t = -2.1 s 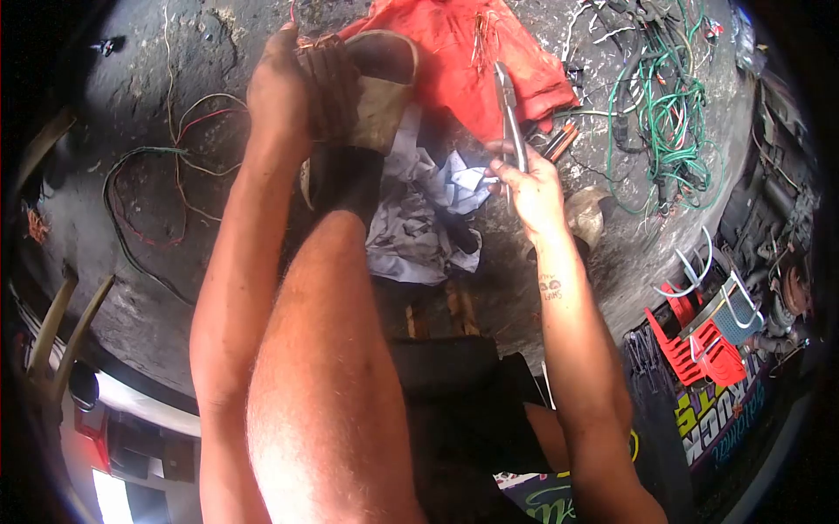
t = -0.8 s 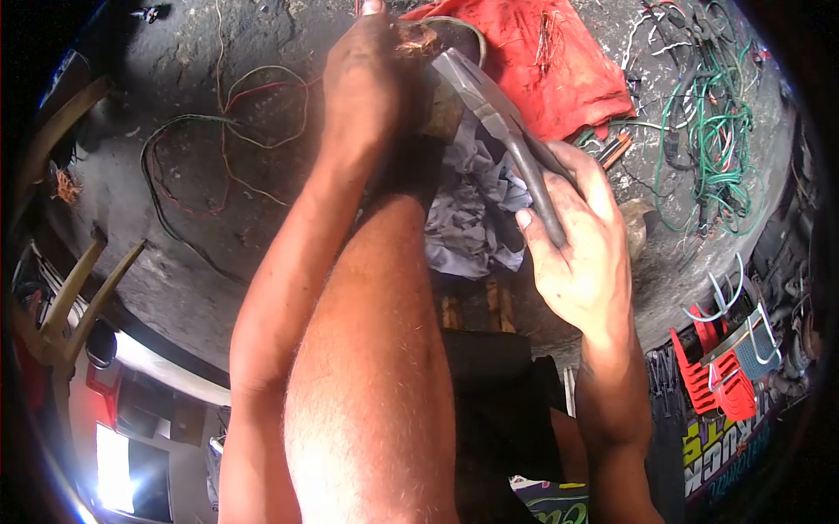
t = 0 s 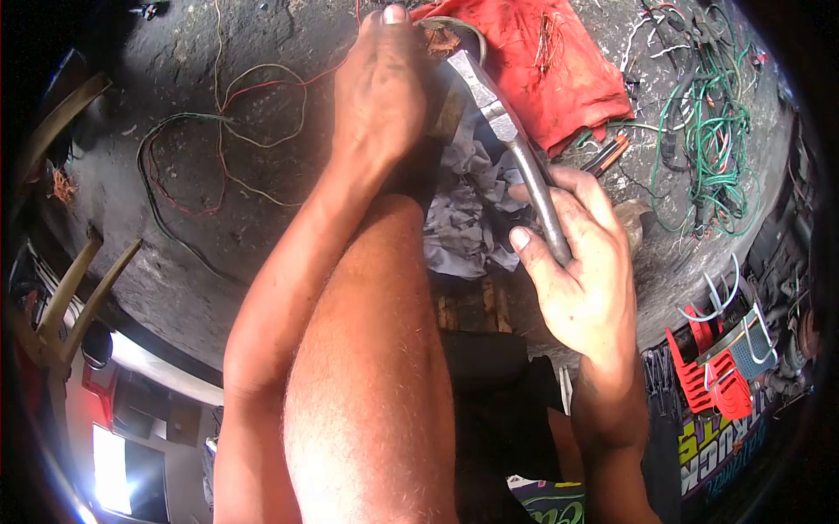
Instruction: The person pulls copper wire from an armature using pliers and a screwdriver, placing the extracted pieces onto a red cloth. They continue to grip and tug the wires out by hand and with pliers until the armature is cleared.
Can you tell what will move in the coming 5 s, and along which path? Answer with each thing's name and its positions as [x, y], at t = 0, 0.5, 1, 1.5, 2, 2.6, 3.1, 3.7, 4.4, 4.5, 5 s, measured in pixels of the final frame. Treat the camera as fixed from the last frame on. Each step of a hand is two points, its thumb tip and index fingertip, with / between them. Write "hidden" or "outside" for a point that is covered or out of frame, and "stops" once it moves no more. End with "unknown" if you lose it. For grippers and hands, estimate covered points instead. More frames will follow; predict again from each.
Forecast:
motor armature with copper windings: [435, 65] [447, 64] [441, 64] [453, 51] [457, 57] [462, 59] [454, 89] [464, 83] [393, 85] [395, 85] [404, 79]
steel pliers: [514, 141] [524, 132] [519, 135] [503, 140] [500, 159] [504, 171] [522, 188] [514, 192] [562, 130] [569, 133] [564, 138]
left hand: outside/[414, 16] [427, 8]/[426, 24] [412, 3]/[424, 23] outside/[434, 17] [418, 2]/[433, 39] [421, 1]/[441, 39] [447, 27]/[472, 43] [446, 6]/[474, 40] [336, 16]/[413, 26] [340, 24]/[418, 32] [356, 19]/[422, 33]
right hand: [529, 230]/[531, 191] [537, 221]/[550, 184] [548, 221]/[540, 193] [517, 234]/[513, 207] [502, 274]/[496, 264] [511, 268]/[507, 244] [523, 299]/[517, 292] [515, 307]/[507, 296] [562, 184]/[548, 152] [567, 186]/[549, 151] [563, 201]/[550, 172]

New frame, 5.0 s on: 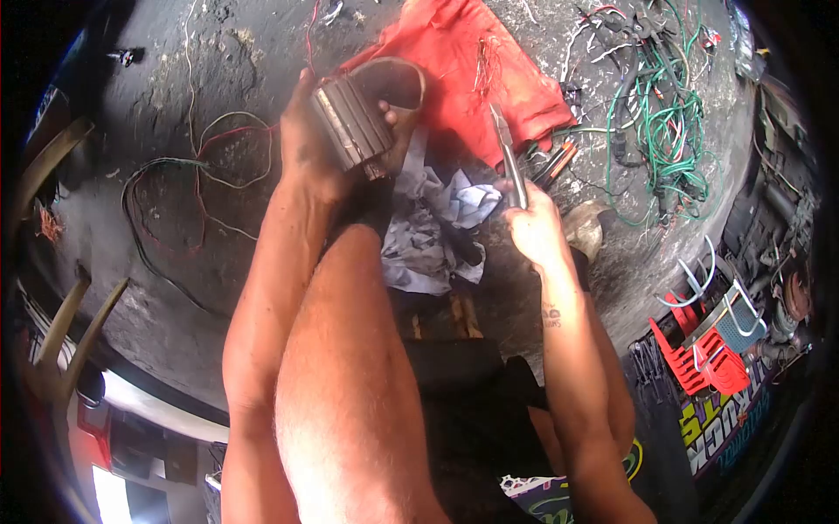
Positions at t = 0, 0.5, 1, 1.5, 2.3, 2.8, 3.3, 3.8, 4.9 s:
motor armature with copper windings: [351, 122] [371, 143] [372, 148] [388, 137] [376, 113] [376, 101] [393, 114] [381, 109] [347, 103]
steel pliers: [507, 155] [517, 168] [480, 193] [466, 169] [476, 198] [470, 164] [430, 137] [477, 152] [453, 70]
left hand: [307, 71]/[364, 78] [306, 68]/[386, 89] [313, 70]/[392, 95] [333, 68]/[391, 85] [325, 59]/[368, 89] [327, 46]/[367, 79] [350, 59]/[377, 67] [335, 45]/[375, 56] [323, 16]/[353, 50]
right hand: [512, 213]/[497, 188] [525, 238]/[510, 196] [516, 263]/[497, 213] [514, 253]/[488, 188] [537, 296]/[499, 228] [516, 243]/[495, 198] [446, 202]/[437, 173] [533, 218]/[494, 162] [534, 100]/[503, 47]

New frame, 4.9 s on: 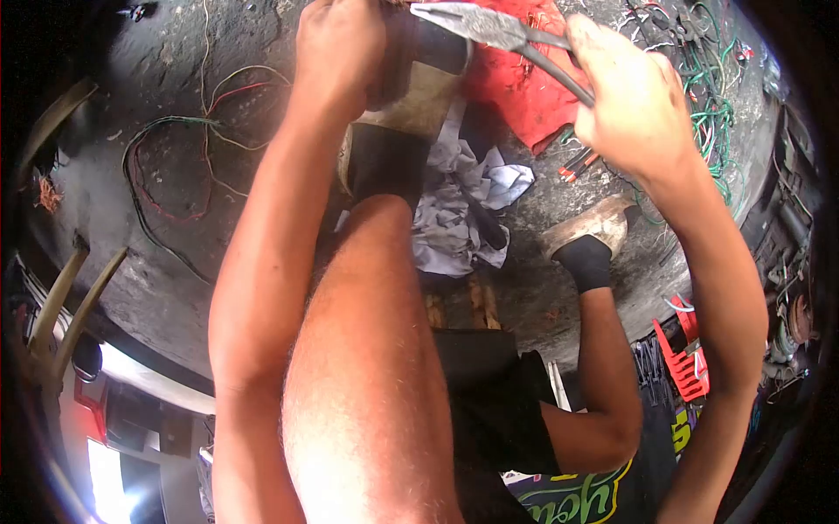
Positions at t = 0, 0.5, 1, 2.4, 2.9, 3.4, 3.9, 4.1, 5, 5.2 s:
motor armature with copper windings: [393, 55] [410, 22] [407, 23] outside outside [432, 53] [391, 50] [394, 47] [394, 55] [390, 57]
steel pliers: [514, 37] [509, 59] [555, 173] [552, 231] [556, 237] [472, 136] [548, 181] [557, 122] [557, 148] [532, 141]
bundle of copper wire strands: hidden hidden hidden hidden hidden hidden [542, 101] [541, 44] [525, 49] [525, 49]
right hand: [595, 82]/[571, 22] [591, 94]/[578, 44] [566, 274]/[576, 232] [627, 412]/[531, 344] [602, 400]/[567, 376] [464, 231]/[479, 218] [528, 262]/[540, 244] [537, 185]/[542, 159] [546, 207]/[537, 173] [543, 187]/[539, 167]

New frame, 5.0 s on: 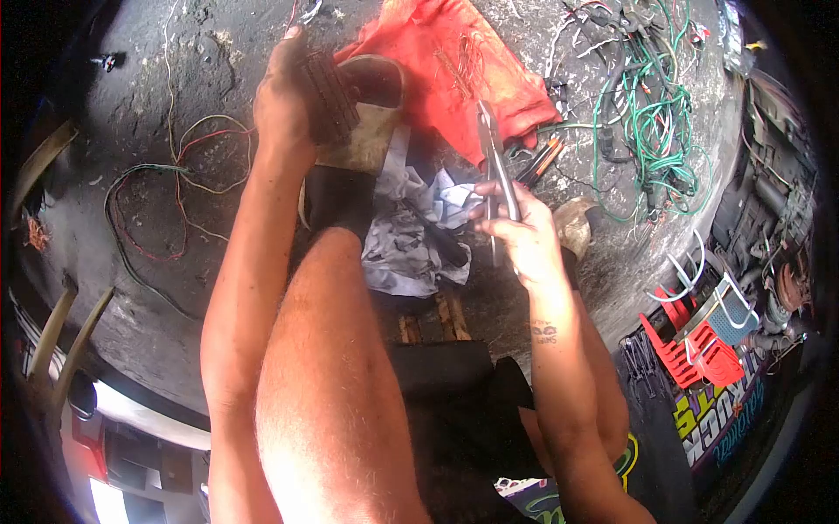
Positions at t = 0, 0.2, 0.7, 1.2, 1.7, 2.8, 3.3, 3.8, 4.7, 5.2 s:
steel pliers: [494, 164] [473, 160] [434, 186] stops
bundle of copper wire strands: [454, 73] [454, 73] [454, 73] [460, 78] [501, 91] [476, 96] [492, 86] [498, 83] [474, 70] [467, 59]
left hand: [293, 29]/[334, 55] [273, 35]/[332, 58] [258, 42]/[334, 62] [259, 45]/[331, 62] [258, 44]/[329, 60] [248, 48]/[331, 63] [259, 45]/[332, 61] [258, 45]/[332, 61] [251, 49]/[332, 63] [246, 50]/[331, 65]
right hand: [490, 223]/[478, 191] [490, 203]/[483, 185] [468, 157]/[476, 146] [464, 67]/[471, 67] [505, 93]/[502, 83] [498, 99]/[496, 84] [500, 99]/[503, 80] [501, 94]/[505, 81] [485, 82]/[495, 75] [483, 71]/[493, 67]

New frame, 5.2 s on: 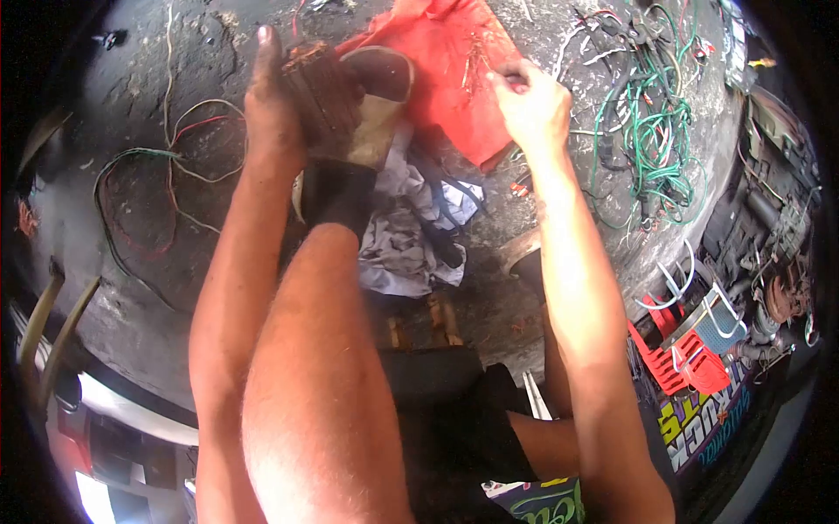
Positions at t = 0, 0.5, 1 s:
right hand: [493, 72]/[502, 69] [442, 211]/[459, 187] [451, 203]/[455, 184]

